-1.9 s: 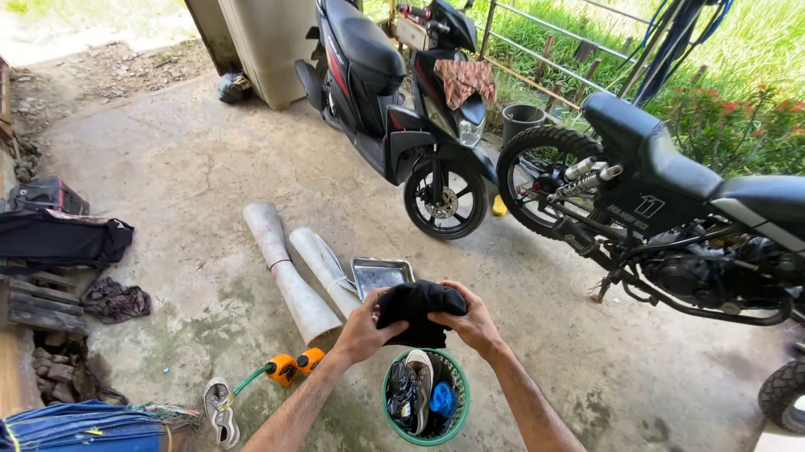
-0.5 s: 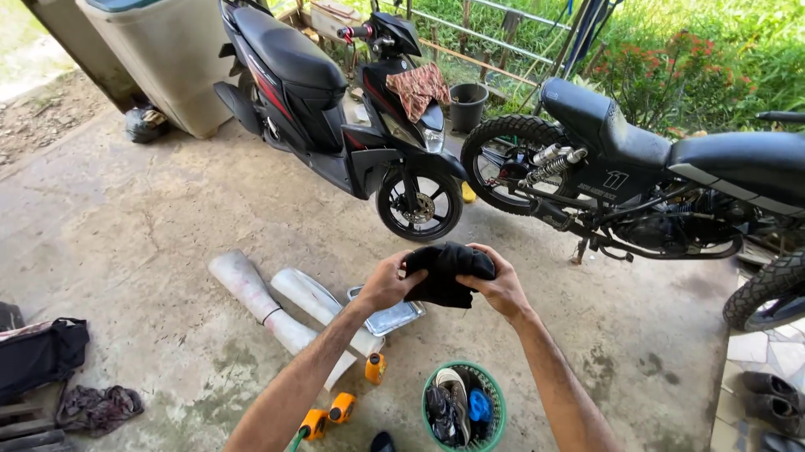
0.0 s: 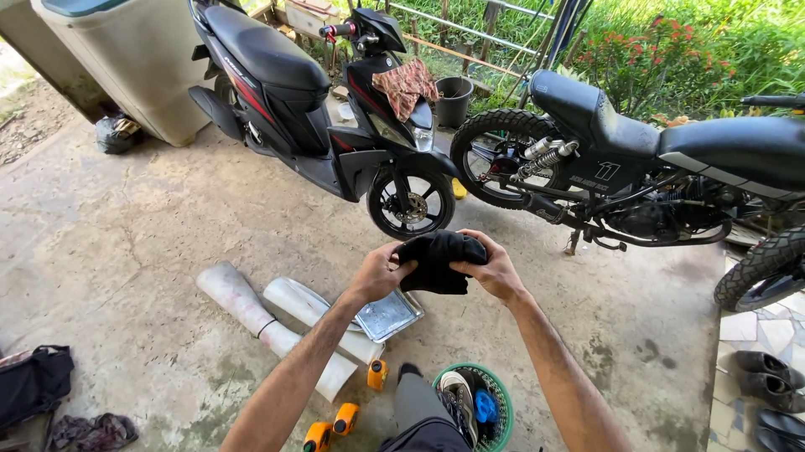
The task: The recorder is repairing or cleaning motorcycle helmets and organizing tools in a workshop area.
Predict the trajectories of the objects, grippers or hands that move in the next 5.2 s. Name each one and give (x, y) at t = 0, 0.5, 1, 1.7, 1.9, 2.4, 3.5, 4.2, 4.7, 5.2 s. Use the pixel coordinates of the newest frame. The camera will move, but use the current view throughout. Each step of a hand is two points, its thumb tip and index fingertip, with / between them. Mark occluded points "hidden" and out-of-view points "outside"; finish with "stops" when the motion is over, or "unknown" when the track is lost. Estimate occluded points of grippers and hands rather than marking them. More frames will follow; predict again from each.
black cloth: (439, 260) (470, 199) (503, 121) (511, 79) (515, 69) (519, 31) (498, 30) (498, 34) (471, 145) (471, 145)
left hand: (415, 263)/(415, 247) (450, 200)/(449, 190) (487, 124)/(485, 118) (499, 78)/(497, 77) (504, 70)/(502, 69) (512, 34)/(508, 27) (493, 33)/(485, 33) (485, 30)/(480, 34) (476, 29)/(472, 34) (468, 17)/(464, 20)
right hand: (450, 267)/(454, 234) (482, 203)/(485, 179) (514, 122)/(515, 103) (520, 79)/(523, 63) (525, 68)/(533, 59) (527, 31)/(537, 24) (506, 27)/(507, 28) (507, 30)/(508, 33) (504, 28)/(503, 32) (491, 11)/(488, 14)

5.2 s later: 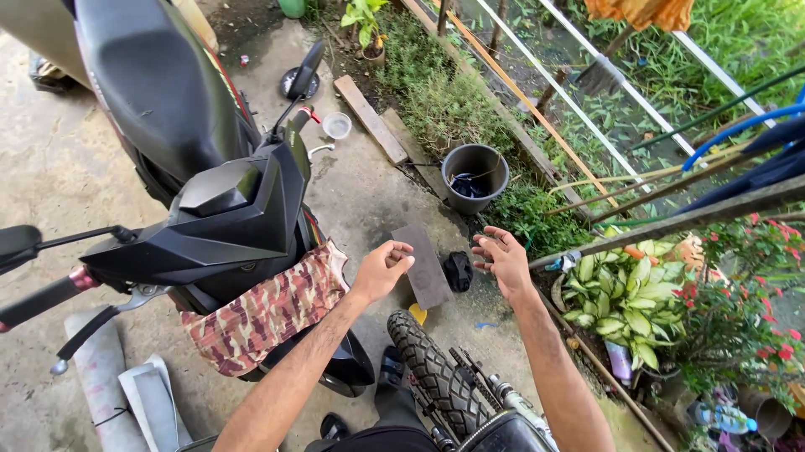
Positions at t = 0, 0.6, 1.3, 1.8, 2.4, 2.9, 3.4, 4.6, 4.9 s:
left hand: (411, 260)/(408, 252) (346, 271)/(344, 259) (212, 384)/(216, 366) outside outside outside outside outside outside
right hand: (484, 240)/(485, 229) (407, 244)/(406, 228) (285, 324)/(282, 304) outside/(153, 451) outside outside outside outside outside

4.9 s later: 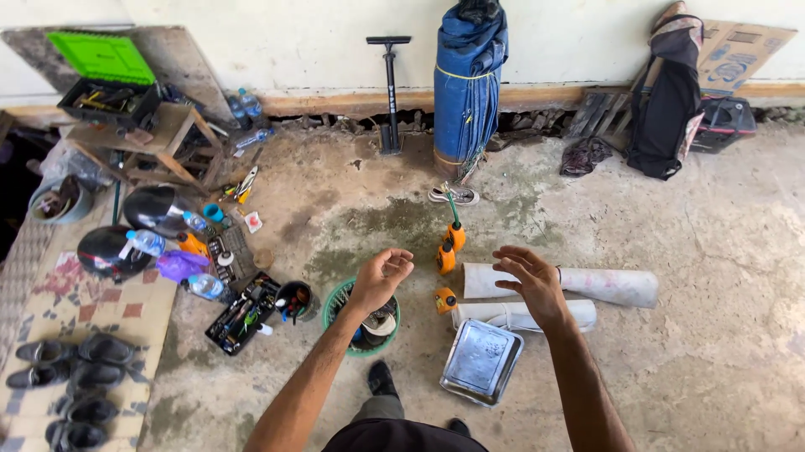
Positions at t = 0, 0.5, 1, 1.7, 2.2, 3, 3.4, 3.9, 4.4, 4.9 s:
left hand: (412, 266)/(410, 259) (365, 240)/(367, 235) (355, 200)/(356, 197) (389, 90)/(388, 92) (412, 54)/(410, 57) outside/(429, 1) outside outside outside outside
right hand: (507, 261)/(501, 250) (460, 233)/(456, 225) (450, 178)/(446, 173) (461, 69)/(454, 71) (484, 38)/(479, 40) outside/(489, 3) outside outside outside outside

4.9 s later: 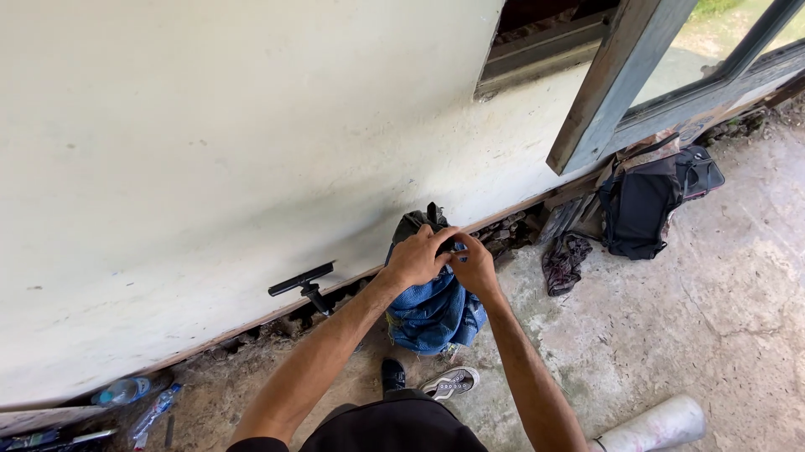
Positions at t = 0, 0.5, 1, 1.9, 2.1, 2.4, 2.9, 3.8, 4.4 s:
black plastic bag: (420, 229) (429, 241) (433, 244) (423, 244) (419, 243) (423, 233) (418, 227) (419, 236) (417, 236)
left hand: (450, 258)/(457, 227) (417, 243)/(406, 247) (401, 241)/(404, 224) (389, 243)/(401, 222) (389, 237)/(401, 214) (381, 237)/(393, 205) (380, 237)/(389, 204) (395, 227)/(402, 197) (396, 223)/(399, 198)
right hand: (447, 254)/(451, 233) (456, 250)/(460, 251) (477, 256)/(473, 262) (466, 255)/(476, 247) (442, 245)/(445, 240) (403, 249)/(398, 239) (400, 247)/(395, 237) (445, 223)/(442, 212) (460, 218)/(456, 212)

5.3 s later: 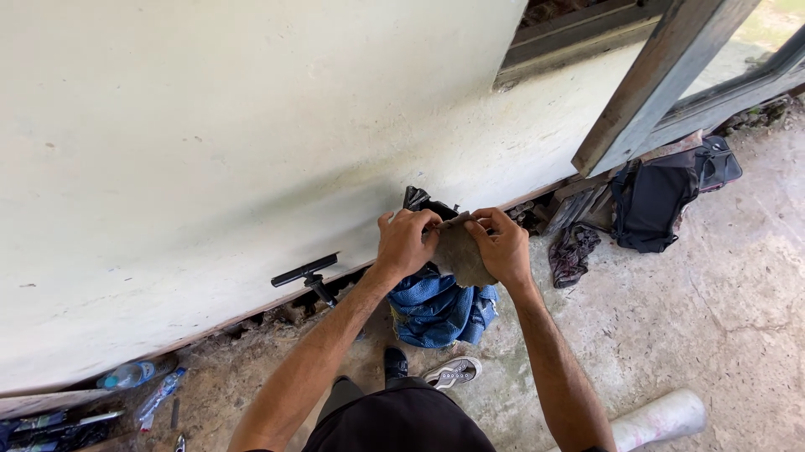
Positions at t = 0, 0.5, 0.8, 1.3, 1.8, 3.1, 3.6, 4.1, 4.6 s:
brown frayed rag: (462, 252) (476, 258) (476, 267) (475, 283) (451, 292) (439, 299) (451, 314) (490, 392) outside
left hand: (437, 233)/(439, 225) (447, 238)/(451, 233) (446, 246)/(449, 239) (437, 255)/(435, 249) (415, 260)/(420, 254) (383, 255)/(385, 252) (370, 255)/(374, 251) (432, 308)/(435, 304) (533, 431)/(537, 428)
right hand: (468, 223)/(473, 215) (491, 230)/(494, 223) (497, 239)/(489, 236) (489, 255)/(474, 253) (472, 261)/(456, 252) (459, 265)/(442, 264) (475, 280)/(459, 277) (527, 368)/(513, 360) outside

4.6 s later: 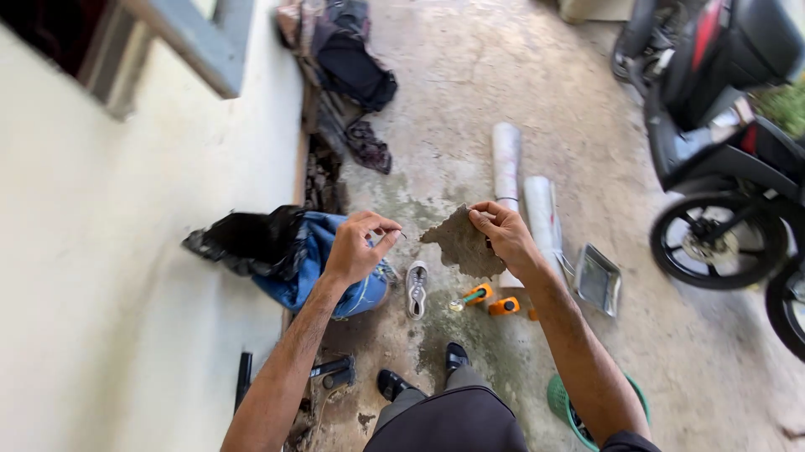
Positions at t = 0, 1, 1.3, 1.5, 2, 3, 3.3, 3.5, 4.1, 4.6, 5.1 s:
brown frayed rag: (463, 242) (650, 239) (700, 248) (742, 267) outside outside outside outside outside outside outside
left hand: (398, 233)/(398, 230) (620, 258)/(619, 253) (686, 261)/(686, 257) (732, 275)/(732, 270) outside outside outside outside outside outside outside
right hand: (473, 213)/(465, 213) (683, 230)/(672, 225) (729, 251)/(720, 247) (769, 274)/(759, 270) outside outside outside outside outside outside outside

